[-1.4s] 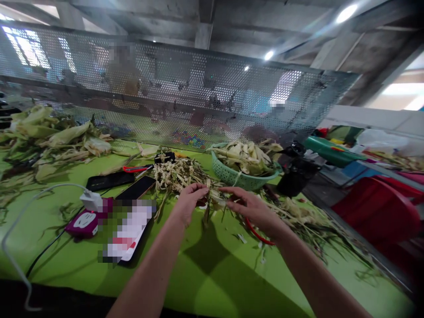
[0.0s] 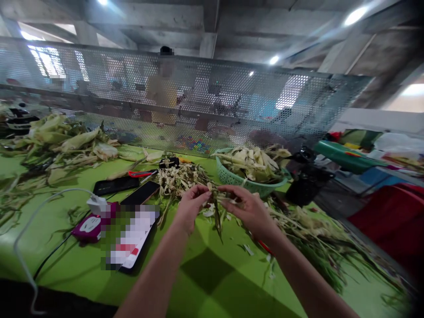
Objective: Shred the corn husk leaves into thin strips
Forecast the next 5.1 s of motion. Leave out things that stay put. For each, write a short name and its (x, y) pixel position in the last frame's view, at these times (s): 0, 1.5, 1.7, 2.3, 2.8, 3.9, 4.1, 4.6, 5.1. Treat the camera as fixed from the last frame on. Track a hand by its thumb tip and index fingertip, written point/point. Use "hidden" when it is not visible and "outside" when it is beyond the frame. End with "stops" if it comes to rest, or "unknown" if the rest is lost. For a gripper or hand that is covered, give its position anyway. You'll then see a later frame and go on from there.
knotted corn husk strip: (215, 196) (184, 188) (186, 190) (203, 190) (215, 197) (220, 198) (222, 199) (211, 200) (210, 199)
red-handled scissors: (261, 242) (261, 242) (261, 242) (261, 242) hidden hidden hidden (256, 231) (262, 226)
left hand: (213, 192)/(209, 192) (186, 180)/(181, 180) (187, 181)/(182, 181) (204, 187)/(200, 187) (213, 190)/(210, 192) (223, 202)/(217, 198) (226, 201)/(219, 199) (216, 194)/(210, 194) (212, 192)/(207, 192)
right hand: (222, 201)/(219, 189) (251, 183)/(252, 182) (273, 176)/(273, 175) (232, 186)/(227, 184) (218, 203)/(215, 190) (226, 195)/(226, 197) (225, 195)/(225, 198) (268, 233)/(256, 222) (269, 227)/(262, 208)

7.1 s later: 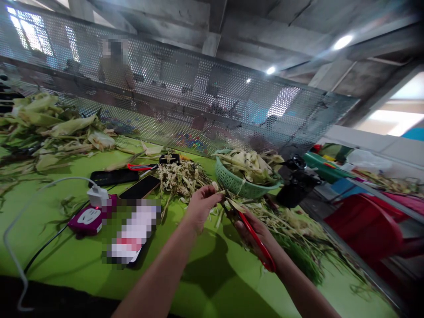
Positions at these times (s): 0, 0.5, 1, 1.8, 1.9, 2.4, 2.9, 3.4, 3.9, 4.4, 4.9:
knotted corn husk strip: (221, 194) (220, 196) (221, 196) (220, 195) (220, 194) (222, 198) (227, 204) (231, 195) (214, 187) stops
red-handled scissors: (249, 227) (258, 215) (262, 219) (262, 224) (261, 224) (264, 212) (245, 200) (266, 196) (263, 208) (256, 217) (254, 217)
left hand: (227, 193)/(219, 195) (224, 194)/(226, 192) (228, 196)/(221, 194) (227, 199)/(225, 195) (227, 199)/(225, 195) (227, 204)/(227, 196) (233, 216)/(230, 192) (235, 201)/(229, 196) (219, 187)/(216, 191) stops
right hand: (233, 221)/(227, 208) (245, 214)/(239, 207) (254, 221)/(244, 211) (250, 226)/(245, 224) (250, 227)/(245, 224) (249, 220)/(246, 209) (231, 210)/(231, 195) (247, 194)/(253, 186) (250, 209)/(245, 198) (246, 225)/(239, 218) (245, 228)/(242, 225)

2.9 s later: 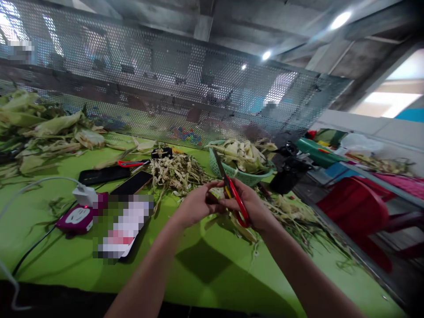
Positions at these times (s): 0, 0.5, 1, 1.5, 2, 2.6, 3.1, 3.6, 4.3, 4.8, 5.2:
knotted corn husk strip: (217, 194) (221, 185) (203, 178) (205, 181) (204, 180) (205, 179) (218, 187) (219, 187) (218, 191) (213, 185) (221, 190)
red-handled scissors: (232, 189) (253, 184) (251, 196) (245, 205) (243, 205) (249, 208) (246, 207) (245, 207) (244, 205) (246, 211) (256, 213)
left hand: (223, 205)/(220, 182) (224, 190)/(220, 186) (209, 178)/(206, 182) (209, 181)/(205, 185) (209, 180)/(205, 184) (206, 179)/(203, 181) (217, 189)/(214, 190) (219, 189)/(215, 191) (218, 189)/(215, 191) (214, 187)/(211, 186) (221, 192)/(217, 192)
right hand: (220, 200)/(221, 185) (236, 182)/(243, 175) (240, 198)/(236, 187) (236, 213)/(231, 207) (235, 216)/(234, 213) (246, 216)/(237, 209) (240, 211)/(228, 206) (239, 210)/(229, 208) (235, 208)/(231, 209) (254, 206)/(247, 197) (225, 188)/(222, 186)

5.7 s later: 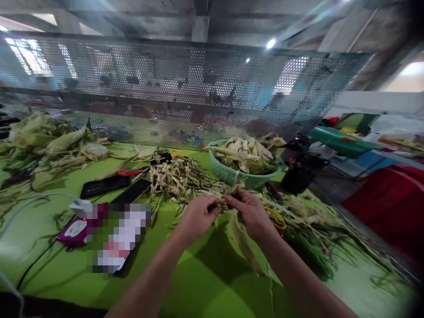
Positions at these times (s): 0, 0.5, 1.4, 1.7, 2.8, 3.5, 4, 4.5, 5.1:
left hand: (221, 208)/(220, 213) (220, 211)/(219, 213) (219, 203)/(216, 203) (219, 204)/(216, 203) (214, 198)/(212, 200) (226, 207)/(223, 207) (218, 200)/(215, 201) (225, 204)/(221, 206) (227, 209)/(223, 211)
right hand: (225, 196)/(223, 194) (223, 199)/(222, 200) (228, 195)/(226, 196) (230, 196)/(230, 199) (220, 203)/(223, 206) (226, 198)/(227, 203) (230, 193)/(226, 192) (222, 199)/(227, 205) (236, 193)/(236, 192)

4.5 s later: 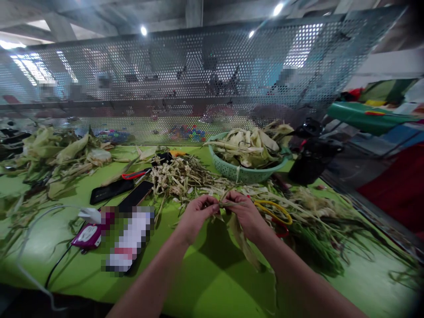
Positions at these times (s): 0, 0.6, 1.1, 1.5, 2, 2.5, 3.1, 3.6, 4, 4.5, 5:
knotted corn husk strip: (221, 205) (227, 203) (219, 205) (216, 202) (214, 199) (219, 205) (214, 204) (214, 195) (215, 202) (214, 201) (222, 202)
left hand: (222, 205)/(220, 206) (225, 210)/(222, 211) (220, 205)/(218, 206) (217, 202)/(215, 204) (213, 201)/(212, 203) (215, 207)/(216, 209) (212, 211)/(212, 214) (210, 196)/(206, 190) (215, 199)/(217, 198) (218, 210)/(220, 211) (218, 215)/(222, 212)
right hand: (221, 199)/(226, 205) (233, 193)/(234, 192) (251, 180)/(252, 180) (219, 201)/(220, 201) (245, 183)/(246, 185) (221, 200)/(225, 203) (219, 205)/(216, 203) (222, 198)/(224, 198) (219, 201)/(220, 202) (220, 201)/(218, 194) (226, 194)/(229, 195)

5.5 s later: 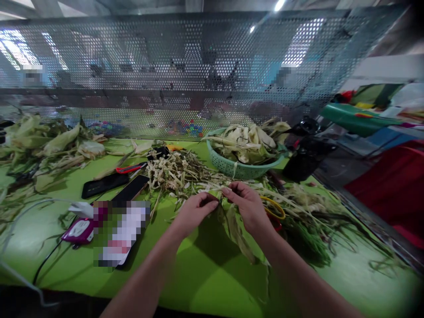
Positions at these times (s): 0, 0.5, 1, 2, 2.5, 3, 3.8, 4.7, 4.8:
left hand: (217, 203)/(218, 204) (212, 196)/(209, 196) (214, 197)/(210, 198) (217, 200)/(216, 200) (218, 200)/(217, 199) (219, 199)/(220, 199) (218, 197)/(220, 200) (215, 196)/(213, 192) (213, 193)/(211, 192)
right hand: (223, 188)/(226, 190) (214, 199)/(215, 200) (218, 194)/(216, 188) (218, 192)/(219, 195) (219, 193)/(220, 197) (220, 192)/(221, 196) (220, 190)/(222, 195) (216, 195)/(218, 193) (217, 194)/(218, 194)

